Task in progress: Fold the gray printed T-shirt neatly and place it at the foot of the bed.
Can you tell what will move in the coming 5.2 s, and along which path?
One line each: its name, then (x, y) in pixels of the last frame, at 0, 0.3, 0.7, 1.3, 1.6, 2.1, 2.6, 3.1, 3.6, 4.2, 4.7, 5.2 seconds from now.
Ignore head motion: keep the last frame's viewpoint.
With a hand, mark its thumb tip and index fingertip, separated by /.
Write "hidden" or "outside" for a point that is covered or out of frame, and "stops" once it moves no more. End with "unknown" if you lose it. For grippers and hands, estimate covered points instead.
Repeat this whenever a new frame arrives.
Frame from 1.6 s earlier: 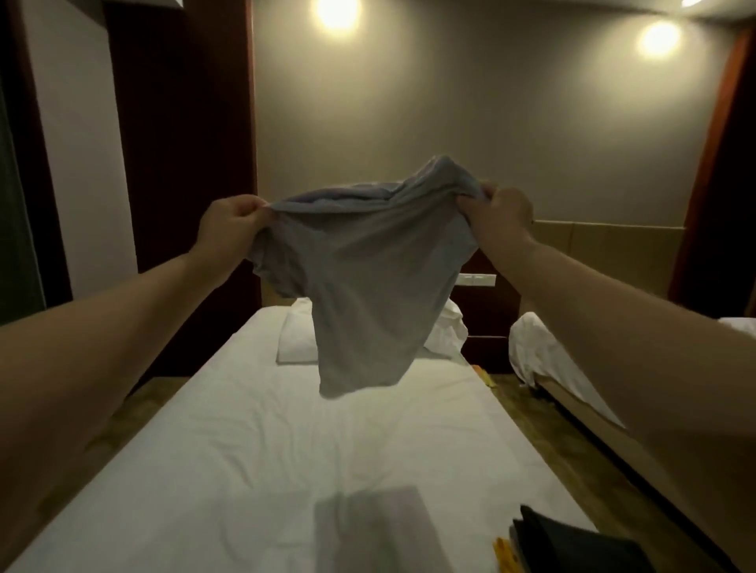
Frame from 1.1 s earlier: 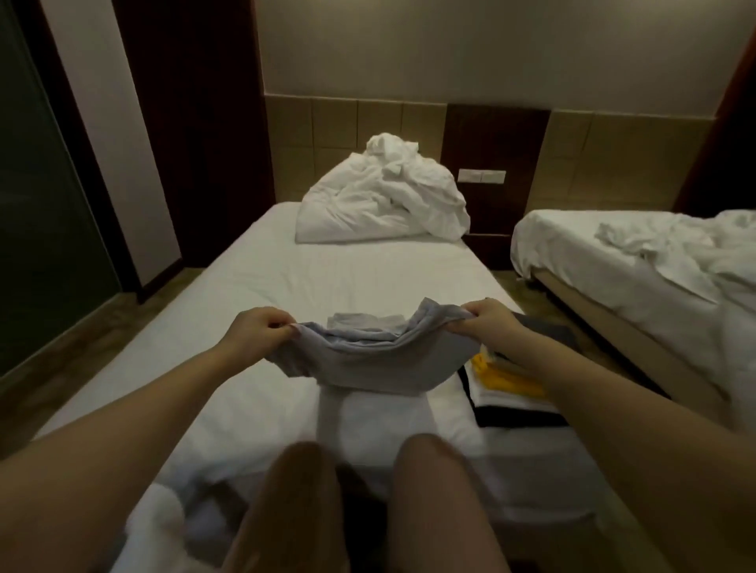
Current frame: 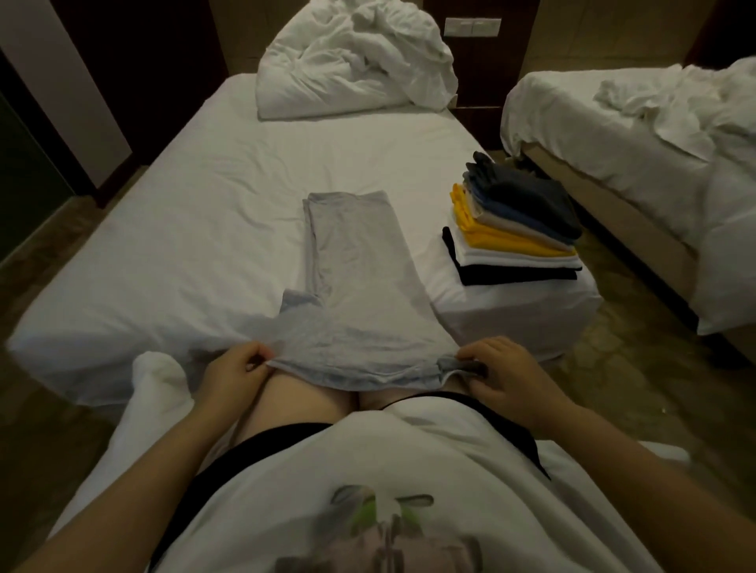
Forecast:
gray T-shirt: (360, 295) (362, 296) (359, 295) (357, 288) (358, 277) (364, 291) (364, 294) (360, 285) (362, 286) (358, 254) (360, 216) (355, 250)
left hand: (271, 363)/(273, 368) (269, 360)/(273, 355) (260, 358)/(267, 350) (269, 355)/(278, 344) (347, 349)/(371, 351) (336, 329)/(334, 318) (329, 317)/(336, 303) (332, 357)/(338, 336) (341, 340)/(341, 334) (341, 310)/(333, 315) (336, 194)/(343, 207) (319, 233)/(323, 239)
right hand: (462, 379)/(454, 361) (420, 391)/(417, 362) (412, 381)/(426, 389) (305, 385)/(315, 343) (321, 386)/(330, 378) (377, 298)/(375, 286) (356, 276)/(343, 252) (384, 337)/(370, 305) (410, 396)/(389, 349) (437, 296)/(435, 295) (386, 174)/(388, 177) (383, 215)/(400, 206)

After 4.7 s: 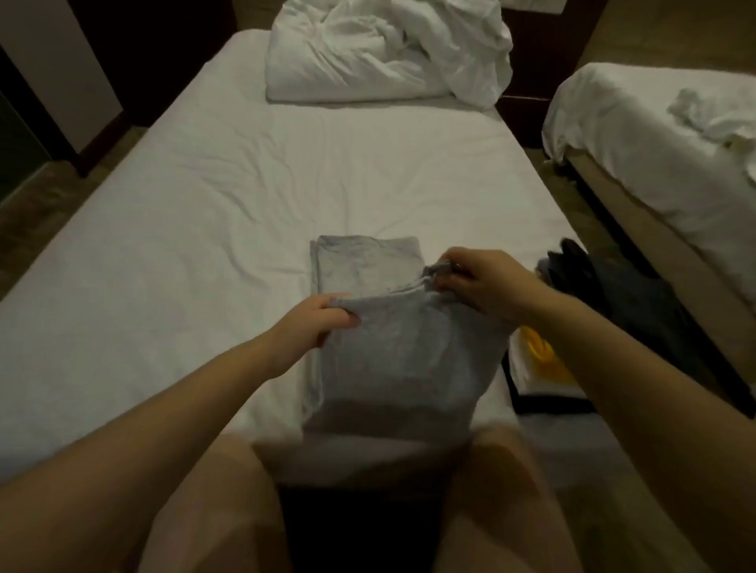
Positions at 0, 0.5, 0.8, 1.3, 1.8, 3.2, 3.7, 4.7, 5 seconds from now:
gray T-shirt: (390, 343) (372, 328) (375, 327) (373, 324) (373, 312) (378, 374) (369, 338) (426, 312) (621, 262)
left hand: (359, 328)/(366, 321) (327, 300)/(332, 307) (348, 296)/(352, 302) (343, 266)/(359, 285) (343, 341)/(337, 332) (307, 385)/(306, 390) (312, 291)/(310, 300) (386, 309)/(334, 246) (596, 241)/(517, 154)
right hand: (435, 274)/(436, 272) (412, 277)/(435, 263) (413, 266)/(420, 274) (415, 245)/(419, 257) (417, 344)/(435, 326) (454, 387)/(458, 392) (417, 292)/(424, 302) (488, 278)/(526, 232) (706, 226)/outside

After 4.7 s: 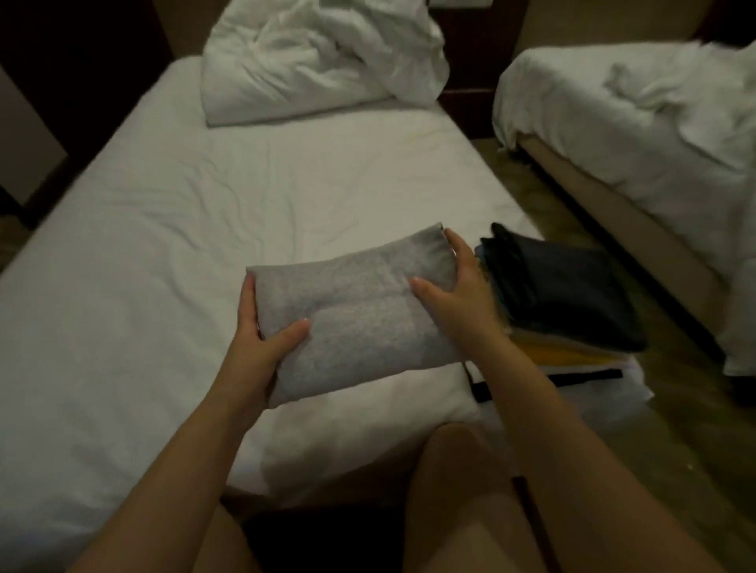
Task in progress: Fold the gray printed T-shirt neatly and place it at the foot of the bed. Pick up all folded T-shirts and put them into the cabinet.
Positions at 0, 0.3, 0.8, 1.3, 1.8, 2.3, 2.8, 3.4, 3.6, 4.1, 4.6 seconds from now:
gray T-shirt: (358, 317) (526, 239) (563, 273) (551, 273) (523, 273) (523, 280) (523, 280) (528, 313) (523, 314) (531, 315) (550, 355)
stack of folded T-shirts: (558, 307) (558, 307) (558, 307) (558, 307) (558, 307) (558, 307) (558, 307) (558, 307) (569, 322) (521, 310) (520, 346)
left hand: (312, 320)/(254, 264) (494, 222)/(408, 146) (541, 249)/(509, 210) (599, 254)/(587, 218) (558, 260)/(545, 232) (551, 274)/(541, 253) (540, 268)/(511, 266) (516, 273)/(491, 280) (513, 283)/(459, 278) (527, 262)/(487, 282) (552, 302)/(505, 352)
right hand: (415, 273)/(447, 222) (604, 191)/(654, 137) (607, 259)/(632, 238) (587, 260)/(629, 236) (557, 257)/(555, 239) (551, 273)/(572, 248) (547, 277)/(541, 251) (538, 287)/(503, 277) (548, 284)/(489, 284) (542, 284)/(480, 293) (522, 296)/(462, 303)

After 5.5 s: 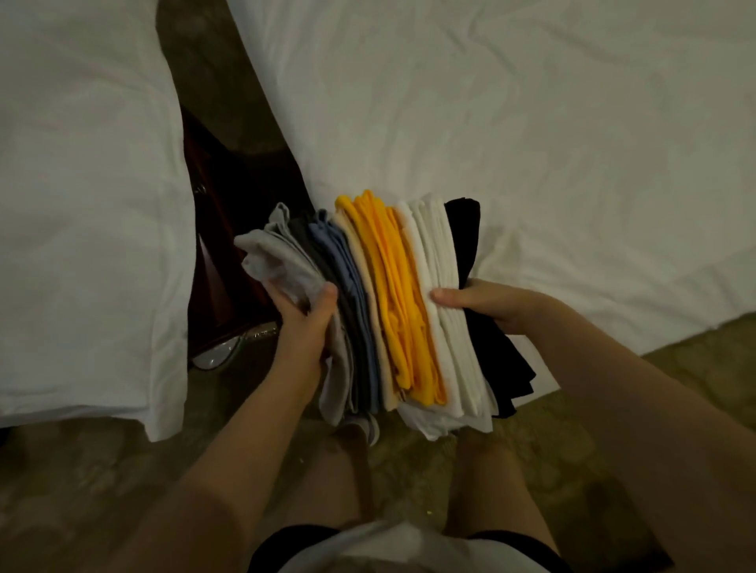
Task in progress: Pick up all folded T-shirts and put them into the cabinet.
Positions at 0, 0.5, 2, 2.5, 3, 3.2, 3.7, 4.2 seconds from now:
gray T-shirt: (301, 307) (301, 303) hidden hidden hidden hidden hidden outside
stack of folded T-shirts: (396, 310) (381, 313) outside outside outside outside outside outside
left hand: (340, 276)/(279, 268) (387, 306)/(348, 299) outside unknown
right hand: (439, 307)/(413, 293) (382, 323)/(382, 288) unknown

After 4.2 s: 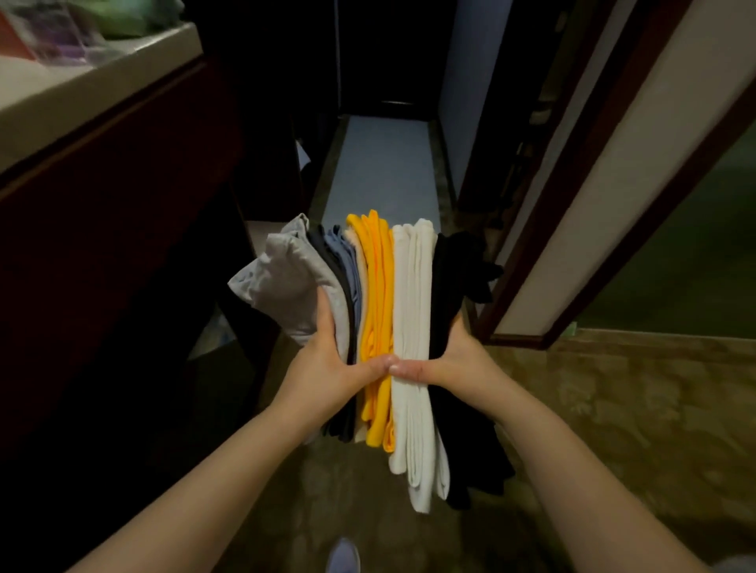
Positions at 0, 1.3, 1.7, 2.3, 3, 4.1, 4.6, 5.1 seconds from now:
gray T-shirt: (293, 286) (352, 58) (334, 43) (290, 31) (256, 56) (245, 109) (238, 137) (240, 134)
stack of folded T-shirts: (384, 340) (383, 83) (360, 62) (314, 49) (279, 73) (260, 123) (257, 148) (259, 147)
left hand: (398, 351)/(315, 270) (395, 59)/(363, 52) (372, 42)/(339, 42) (320, 35)/(295, 27) (282, 61)/(259, 52) (262, 119)/(243, 104) (262, 138)/(244, 123) (262, 138)/(242, 124)
right hand: (385, 362)/(423, 283) (390, 68)/(390, 62) (368, 51)/(364, 45) (319, 37)/(318, 41) (282, 70)/(279, 65) unknown

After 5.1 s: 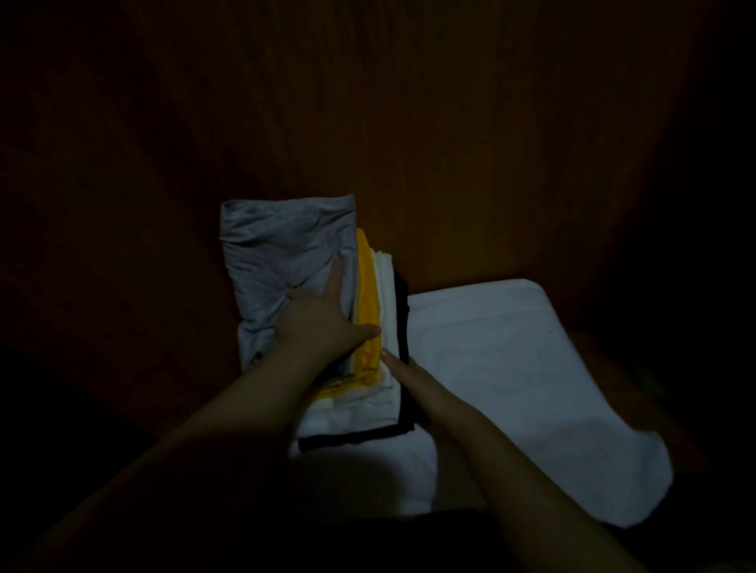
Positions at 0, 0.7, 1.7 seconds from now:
gray T-shirt: (289, 272) (300, 287) (311, 305)
left hand: (382, 328)/(335, 246) (315, 229)/(300, 203) (345, 253)/(324, 218)
right hand: (377, 349)/(373, 345) (384, 308)/(403, 304) (376, 265)/(385, 249)

